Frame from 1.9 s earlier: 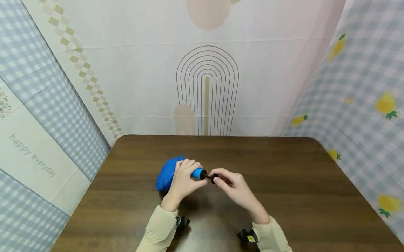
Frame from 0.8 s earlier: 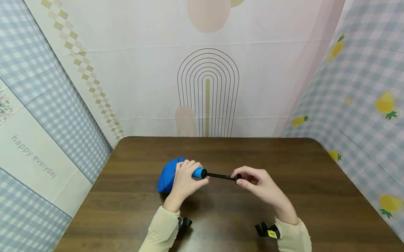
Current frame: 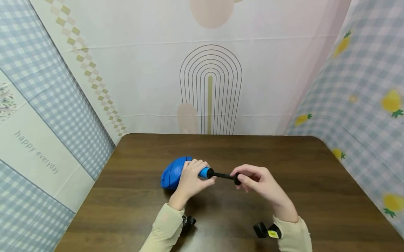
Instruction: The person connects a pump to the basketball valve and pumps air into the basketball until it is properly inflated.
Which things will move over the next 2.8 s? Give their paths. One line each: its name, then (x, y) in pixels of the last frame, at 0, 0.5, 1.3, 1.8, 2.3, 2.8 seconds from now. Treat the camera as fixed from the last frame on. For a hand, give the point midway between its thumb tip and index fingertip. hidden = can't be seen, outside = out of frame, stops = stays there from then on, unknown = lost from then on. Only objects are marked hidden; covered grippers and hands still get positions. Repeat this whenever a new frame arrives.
right hand: (235, 177) (217, 171) (225, 175) (232, 176) (216, 177) (230, 179)

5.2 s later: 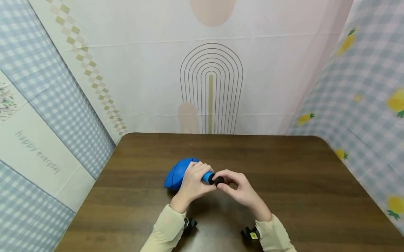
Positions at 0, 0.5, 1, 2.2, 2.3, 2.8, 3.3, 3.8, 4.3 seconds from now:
blue and black hand pump: (208, 178) (202, 174) (205, 174) (197, 168) (200, 169) (209, 174) (207, 175) (207, 175) (209, 178)
deflated blue basketball: (181, 174) (180, 173) (182, 172) (177, 166) (179, 168) (184, 169) (185, 168) stops
left hand: (219, 179) (213, 174) (214, 174) (210, 167) (210, 168) (219, 175) (218, 175) stops
right hand: (217, 182) (222, 190) (216, 180) (222, 183) (220, 183) (216, 178) (220, 188) (219, 190) (216, 191)

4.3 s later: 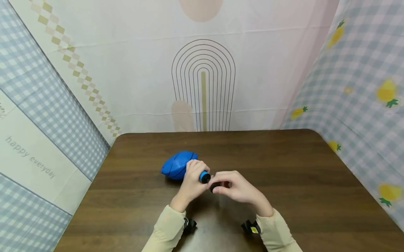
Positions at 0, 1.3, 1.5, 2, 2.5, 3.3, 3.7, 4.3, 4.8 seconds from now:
blue and black hand pump: (204, 176) (204, 177) (193, 171) (202, 177) (188, 168) (194, 169) (201, 174) (197, 171) (204, 176)
deflated blue basketball: (179, 165) (180, 165) (175, 163) (180, 167) (170, 162) (174, 163) (179, 164) (177, 164) (180, 164)
left hand: (211, 174) (210, 173) (202, 167) (210, 175) (195, 164) (202, 166) (210, 171) (206, 168) (215, 173)
right hand: (211, 188) (207, 187) (209, 194) (205, 182) (216, 190) (212, 187) (206, 185) (214, 195) (209, 182)

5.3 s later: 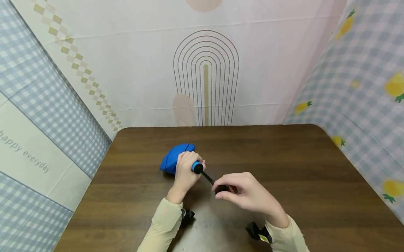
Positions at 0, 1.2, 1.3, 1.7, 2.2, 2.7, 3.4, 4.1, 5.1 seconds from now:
blue and black hand pump: (196, 167) (201, 168) (203, 170) (207, 171) (211, 174) (205, 170) (211, 174) stops
deflated blue basketball: (177, 159) (179, 159) (179, 159) (183, 159) (185, 162) (182, 160) (185, 161) stops
left hand: (205, 162) (211, 166) (212, 168) (216, 170) (220, 172) (213, 168) (221, 173) (222, 175) (222, 176)
right hand: (216, 193) (215, 181) (214, 179) (219, 180) (220, 180) (226, 193) (218, 180) (220, 182) (218, 190)

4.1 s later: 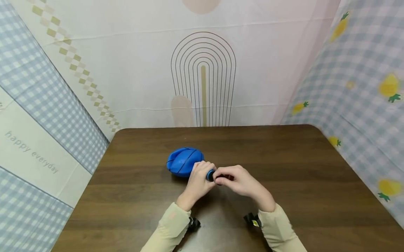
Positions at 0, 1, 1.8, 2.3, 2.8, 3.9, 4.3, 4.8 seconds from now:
blue and black hand pump: (210, 175) (209, 176) (208, 174) (204, 169) (208, 174) (211, 174) (200, 167) (213, 177)
deflated blue basketball: (185, 162) (185, 160) (184, 161) (181, 158) (182, 157) (182, 158) (176, 157) (182, 160)
left hand: (219, 174) (218, 176) (218, 174) (213, 168) (216, 171) (218, 173) (209, 166) (222, 176)
right hand: (216, 181) (214, 189) (213, 183) (221, 196) (211, 187) (216, 185) (228, 189) (221, 188)

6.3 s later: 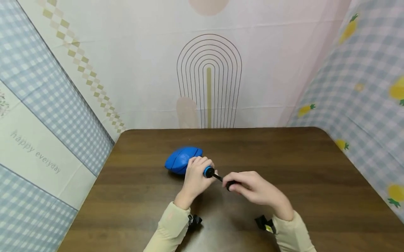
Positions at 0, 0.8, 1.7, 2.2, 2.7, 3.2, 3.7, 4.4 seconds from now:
blue and black hand pump: (208, 172) (207, 171) (201, 169) (218, 181) (205, 172) (212, 176) (206, 171) (202, 170)
left hand: (217, 170) (214, 170) (209, 167) (226, 179) (212, 170) (218, 177) (212, 173) (209, 171)
right hand: (227, 187) (226, 199) (230, 191) (223, 192) (230, 195) (223, 191) (225, 191) (226, 195)

